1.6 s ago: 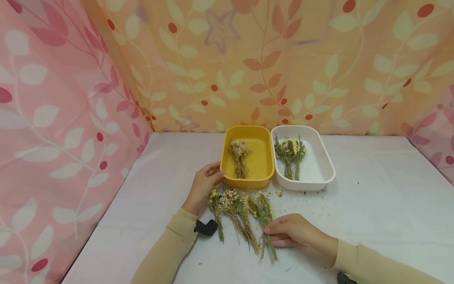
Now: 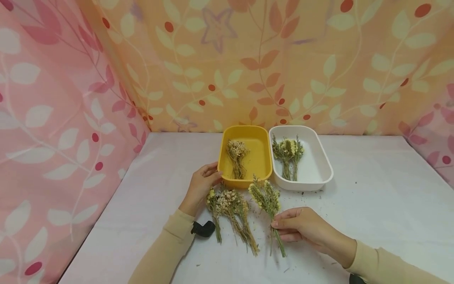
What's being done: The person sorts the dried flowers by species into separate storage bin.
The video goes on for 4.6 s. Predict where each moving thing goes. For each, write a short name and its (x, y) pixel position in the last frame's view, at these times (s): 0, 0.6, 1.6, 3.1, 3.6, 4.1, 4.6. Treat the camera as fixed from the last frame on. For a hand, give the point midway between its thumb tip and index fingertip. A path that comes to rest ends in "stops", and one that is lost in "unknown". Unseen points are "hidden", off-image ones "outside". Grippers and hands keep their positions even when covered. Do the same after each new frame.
yellow and green dried flower bunch: (270, 210) (273, 205) (283, 192) (295, 171) (304, 162) (305, 154) (305, 147)
right hand: (271, 226) (273, 221) (282, 206) (295, 185) (302, 173) (303, 163) (302, 154)

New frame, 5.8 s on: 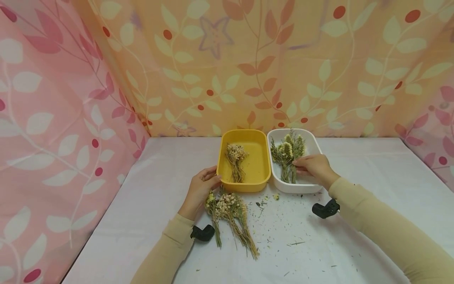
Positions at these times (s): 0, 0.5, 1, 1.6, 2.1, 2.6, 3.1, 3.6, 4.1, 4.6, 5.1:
right hand: (294, 162) (293, 163) (294, 165) (296, 164) (292, 169) (274, 188) (262, 200) (255, 208) (252, 214) (248, 218) (244, 221)

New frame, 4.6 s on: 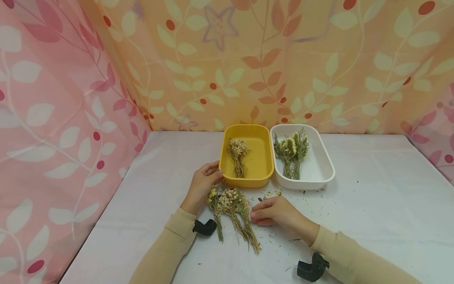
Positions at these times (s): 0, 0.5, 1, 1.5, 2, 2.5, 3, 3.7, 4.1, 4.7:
peach dried flower bunch: (246, 219) (246, 219) (245, 219) (245, 219) (247, 219) (252, 220) (258, 219) (268, 221) (273, 220) (272, 218)
cream dried flower bunch with red bloom: (233, 211) (233, 211) (233, 211) (233, 211) (233, 211) (233, 211) (240, 214) (252, 217) (255, 215) (256, 213)
right hand: (250, 214) (247, 217) (245, 223) (243, 223) (246, 222) (251, 224) (257, 228) (267, 228) (272, 229) (272, 227)

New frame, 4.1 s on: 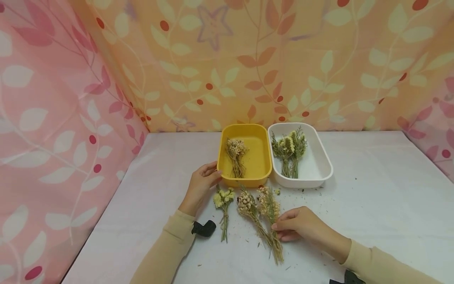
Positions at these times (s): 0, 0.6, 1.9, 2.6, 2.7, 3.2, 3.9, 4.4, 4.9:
peach dried flower bunch: (272, 219) (271, 218) (268, 219) (271, 218) (271, 218) (273, 216) (275, 208) (280, 201) (279, 195)
right hand: (271, 229) (271, 227) (269, 225) (272, 224) (272, 225) (273, 225) (276, 217) (281, 211) (281, 205)

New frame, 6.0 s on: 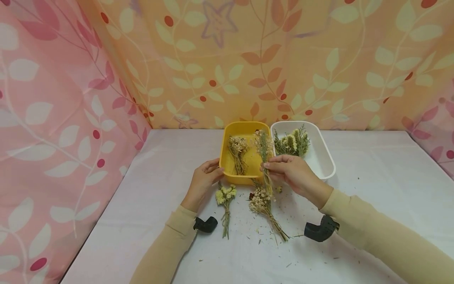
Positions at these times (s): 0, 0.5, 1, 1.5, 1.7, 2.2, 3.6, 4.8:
peach dried flower bunch: (265, 157) (259, 151) (254, 146) (250, 145) (249, 145) (245, 149) (244, 150) (247, 153)
right hand: (265, 164) (258, 157) (254, 148) (249, 148) (248, 149) (244, 153) (243, 157) (248, 163)

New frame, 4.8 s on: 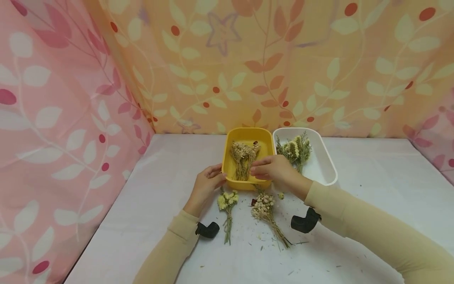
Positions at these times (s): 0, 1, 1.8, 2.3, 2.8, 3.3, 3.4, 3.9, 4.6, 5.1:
right hand: (251, 168) (272, 191) (278, 206) (278, 212) (277, 216) (274, 220) (274, 221) (271, 222) stops

